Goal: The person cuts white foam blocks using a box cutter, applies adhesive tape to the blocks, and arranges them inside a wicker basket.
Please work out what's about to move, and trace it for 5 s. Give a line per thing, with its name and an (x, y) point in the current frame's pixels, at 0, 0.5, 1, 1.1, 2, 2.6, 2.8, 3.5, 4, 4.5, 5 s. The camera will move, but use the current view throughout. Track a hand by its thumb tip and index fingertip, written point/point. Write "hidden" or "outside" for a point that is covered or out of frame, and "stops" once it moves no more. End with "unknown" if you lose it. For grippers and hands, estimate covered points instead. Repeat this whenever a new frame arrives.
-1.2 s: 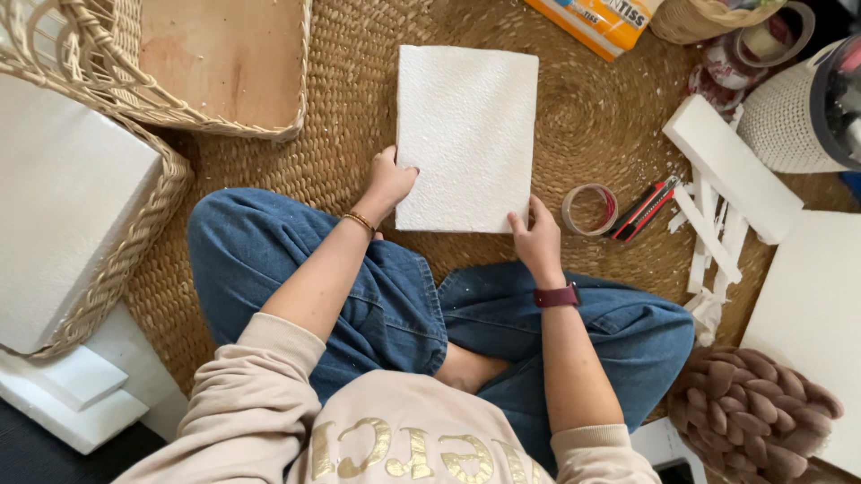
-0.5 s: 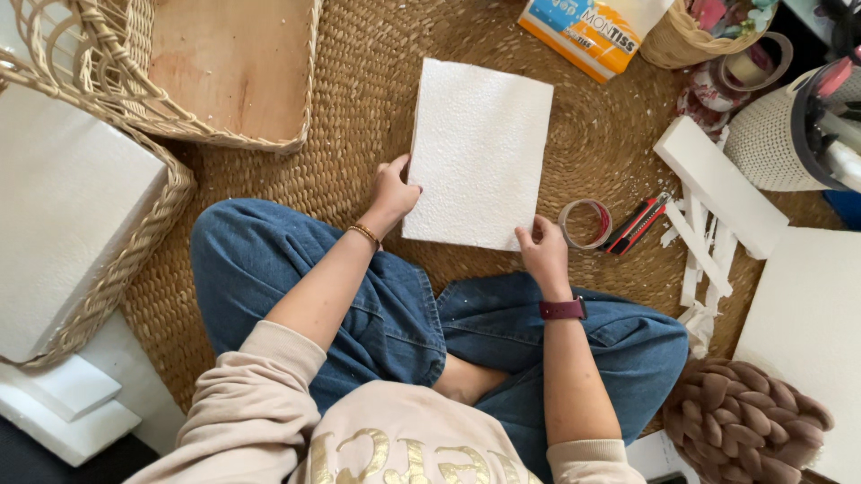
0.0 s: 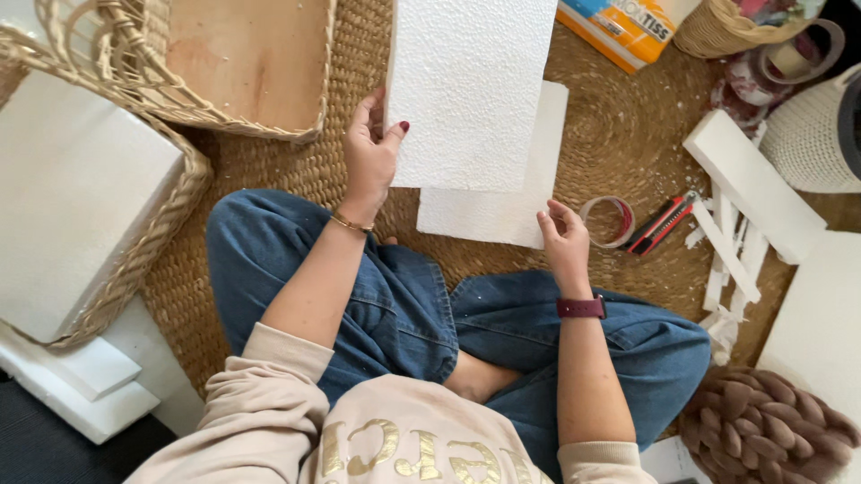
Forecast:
thick white foam block: (471, 74) (513, 79) (715, 134) (732, 136) (552, 184) (478, 166) (473, 166) (482, 160) (484, 157) (491, 157) (471, 156)
thin white foam sheet: (498, 192) (498, 192) (498, 192) (530, 184) (409, 39) stops
red and black box cutter: (662, 225) (662, 225) (662, 225) (662, 225) (662, 225) (667, 218) (663, 223) (572, 238) (578, 230) (595, 208) (568, 134)
left hand: (407, 127)/(387, 92) (465, 165)/(437, 144) (468, 209)/(419, 174) (474, 228)/(422, 190) (530, 200)/(481, 40) (505, 166)/(494, 108) (509, 176)/(517, 125) (523, 182)/(536, 154) (526, 174)/(539, 147) (537, 179)/(549, 142) (576, 134)/(596, 148)
right hand: (544, 219)/(549, 209) (560, 214)/(559, 199) (742, 237)/(730, 218) (757, 241)/(742, 221) (614, 231)/(605, 208) (655, 224)/(673, 228) (652, 224)/(669, 226) (572, 277)/(592, 231) (583, 274)/(597, 230) (612, 260)/(606, 232) (566, 223)/(553, 203)

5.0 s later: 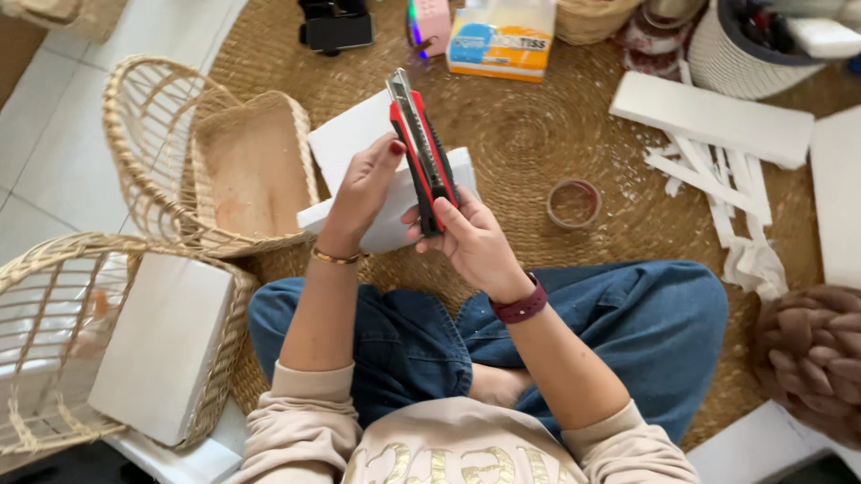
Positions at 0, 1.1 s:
red and black box cutter: (422, 152) (387, 128)
left hand: (399, 150)/(432, 153) (383, 136)/(400, 147)
right hand: (445, 211)/(431, 201) (423, 221)/(428, 181)

